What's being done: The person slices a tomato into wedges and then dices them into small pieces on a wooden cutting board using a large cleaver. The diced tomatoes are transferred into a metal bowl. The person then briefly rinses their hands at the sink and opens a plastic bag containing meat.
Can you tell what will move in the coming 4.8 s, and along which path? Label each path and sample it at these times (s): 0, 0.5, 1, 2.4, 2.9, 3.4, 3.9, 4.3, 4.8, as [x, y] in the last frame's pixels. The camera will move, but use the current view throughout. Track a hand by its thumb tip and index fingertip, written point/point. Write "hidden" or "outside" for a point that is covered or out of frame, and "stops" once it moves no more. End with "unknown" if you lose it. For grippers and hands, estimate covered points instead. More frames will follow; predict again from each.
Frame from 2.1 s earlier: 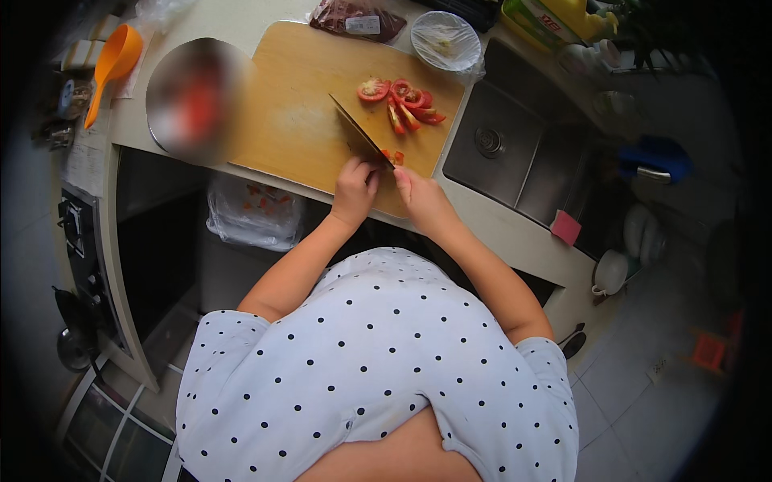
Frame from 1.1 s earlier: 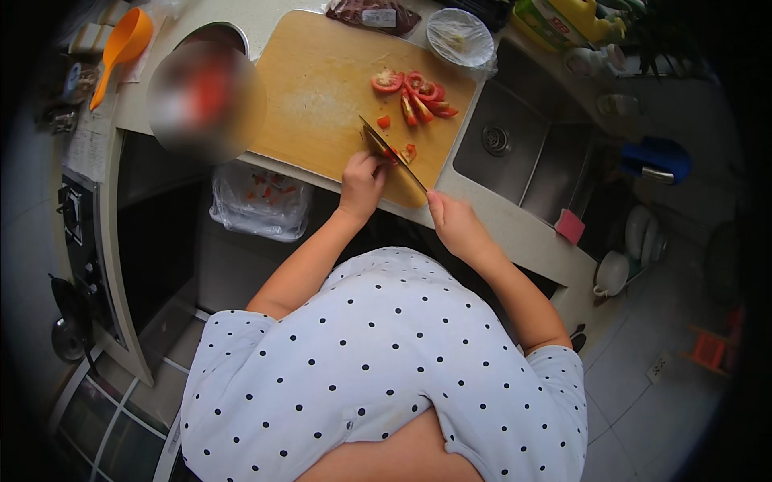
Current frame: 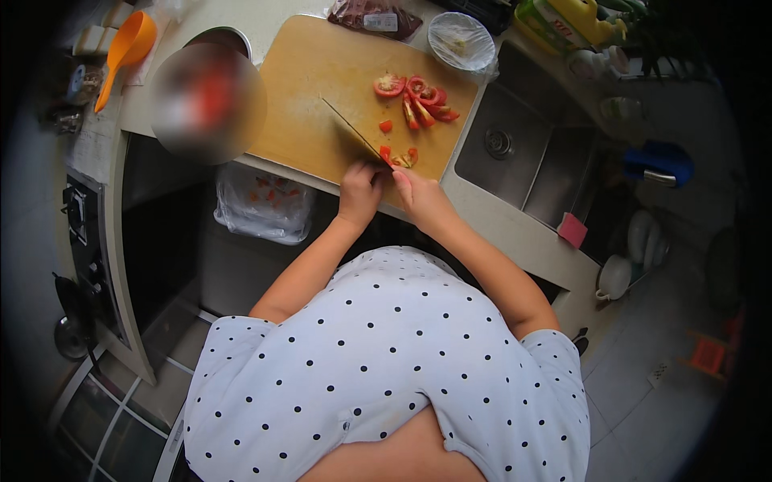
large black cleaver: [358, 135] [451, 194] [408, 185] [479, 166] [430, 159] [404, 142] [363, 116] [388, 130] [390, 137]
red tomato wedge: [415, 113] [415, 113] [415, 113] [407, 118] [387, 119] [396, 141] stops
left hand: [381, 174]/[382, 168] [387, 149]/[392, 139] [395, 150]/[398, 142] [415, 122]/[409, 105] [392, 132]/[383, 113] [391, 159]/[394, 148] [392, 159]/[395, 149] [394, 158]/[396, 146] [390, 163]/[392, 151]
right hand: [398, 176]/[396, 175] [458, 236]/[457, 251] [412, 224]/[414, 239] [481, 218]/[483, 226] [448, 222]/[451, 197] [444, 189]/[439, 188] [406, 155]/[405, 157] [428, 172]/[425, 180] [428, 175]/[431, 197]

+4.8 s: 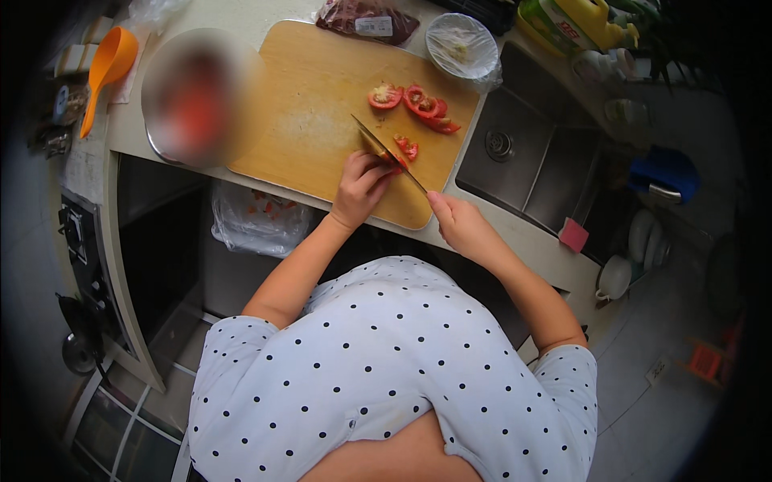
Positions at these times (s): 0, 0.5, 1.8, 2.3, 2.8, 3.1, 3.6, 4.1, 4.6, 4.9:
large black cleaver: [388, 153] [367, 133] [393, 154] [384, 160] [385, 131] [383, 167] [366, 169] [379, 138] [400, 169] [381, 171]
left hand: [389, 177]/[391, 167] [390, 177]/[392, 167] [380, 178]/[379, 170] [378, 175]/[379, 170] [371, 179]/[373, 171] [369, 182]/[370, 176] [366, 182]/[370, 176] [367, 178]/[368, 169] [377, 171]/[374, 162] [373, 178]/[372, 168]
right hand: [429, 194]/[431, 214] [411, 182]/[409, 182] [428, 194]/[425, 226] [415, 200]/[413, 208] [422, 176]/[420, 206] [416, 211]/[410, 229] [404, 212]/[404, 213] [411, 188]/[402, 206] [429, 215]/[420, 238] [412, 220]/[408, 225]

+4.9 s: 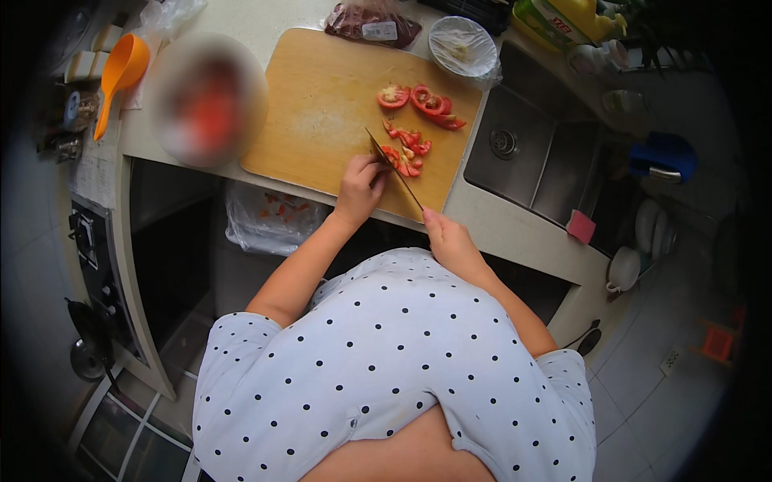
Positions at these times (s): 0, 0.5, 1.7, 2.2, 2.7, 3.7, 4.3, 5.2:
large black cleaver: [392, 167] [422, 145] [421, 151] [406, 174] [424, 175] [391, 146] [423, 161] [425, 160]
red tomato wedge: [404, 153] [399, 151] [405, 164] [409, 152] [411, 149] [415, 153] stops
left hand: [385, 175]/[383, 165] [414, 190]/[408, 176] [406, 187]/[402, 176] [402, 184]/[401, 176] [394, 172]/[395, 161] [394, 164]/[394, 156] [405, 159]/[405, 154] [410, 161]/[412, 154]
right hand: [424, 212]/[420, 219] [451, 197]/[435, 207] [449, 196]/[441, 212] [447, 215]/[442, 214] [456, 217]/[448, 223] [424, 196]/[421, 194] [458, 205]/[453, 220] [456, 199]/[450, 201]

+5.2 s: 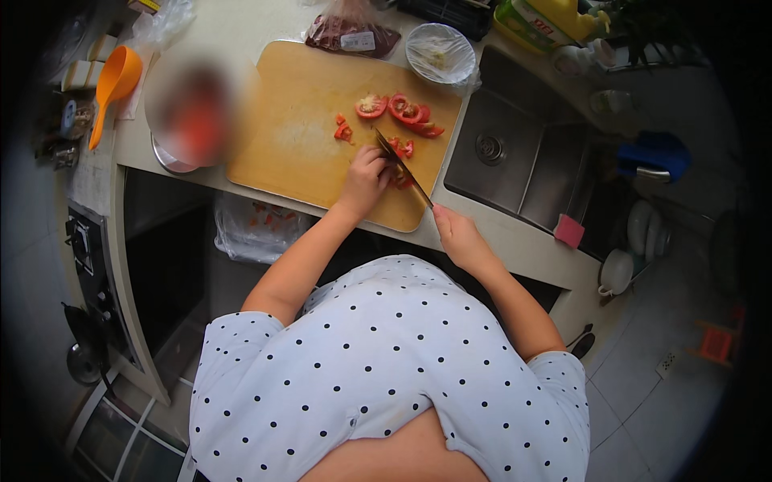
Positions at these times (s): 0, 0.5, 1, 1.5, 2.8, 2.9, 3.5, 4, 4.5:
large black cleaver: [403, 167] [420, 136] [400, 147] [362, 127] [423, 184] [417, 183] [329, 145] [208, 121] [232, 132]
red tomato wedge: [399, 158] [403, 147] [401, 158] [395, 163] [397, 168] [397, 169] [325, 136] [189, 132] hidden
left hand: [390, 170]/[391, 163] [407, 157]/[401, 148] [397, 158]/[397, 151] [383, 163]/[384, 152] [386, 154]/[387, 139] [387, 154]/[388, 138] [300, 114]/[308, 100] [205, 114]/[206, 103] [181, 106]/[183, 89]
right hand: [434, 206]/[430, 208] [450, 183]/[443, 193] [436, 184]/[432, 193] [401, 164]/[399, 159] [424, 222]/[424, 239] [419, 222]/[418, 239] [344, 191]/[349, 209] [215, 136]/[219, 142] [247, 154]/[255, 160]

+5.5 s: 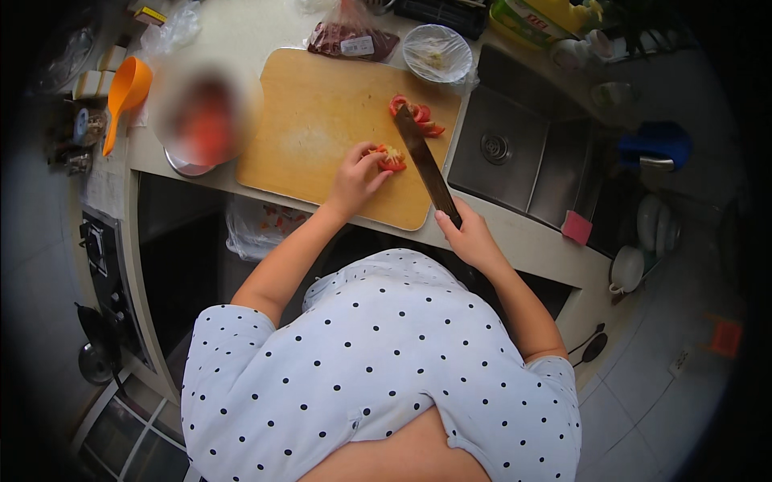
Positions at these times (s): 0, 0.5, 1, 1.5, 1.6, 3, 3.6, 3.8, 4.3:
large black cleaver: [423, 158] [369, 131] [392, 155] [389, 153] [394, 159] [409, 144] [399, 160] [400, 163] [384, 146]
right hand: [440, 214]/[438, 206] [401, 170]/[401, 167] [425, 188]/[426, 200] [428, 184]/[433, 206] [430, 190]/[436, 211] [441, 183]/[435, 209] [429, 201]/[425, 213] [429, 206]/[426, 207] [410, 184]/[409, 189]

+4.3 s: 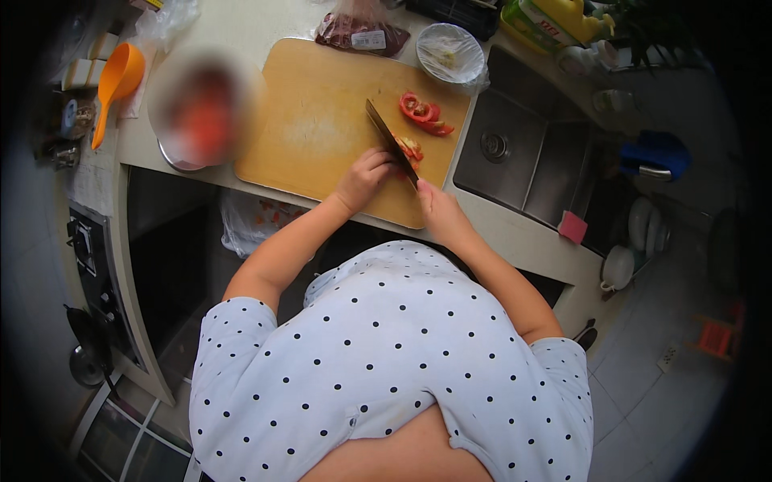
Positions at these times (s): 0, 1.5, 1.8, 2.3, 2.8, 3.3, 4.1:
large black cleaver: [392, 143] [428, 180] [420, 166] [401, 131] [388, 118] [438, 161] [450, 166]
round tomato wedge with pale core: [409, 152] [401, 162] [399, 162] [397, 165] [402, 175] [406, 160] [414, 159]
left hand: [389, 171]/[394, 167] [402, 174]/[402, 150] [392, 176]/[396, 157] [391, 180]/[392, 162] [394, 181]/[394, 163] [408, 187]/[399, 173] [408, 178]/[403, 169]
right hand: [419, 182]/[415, 187] [442, 238]/[447, 214] [448, 212]/[440, 209] [429, 176]/[421, 183] [415, 155]/[407, 161] [448, 220]/[445, 217] [452, 224]/[455, 224]

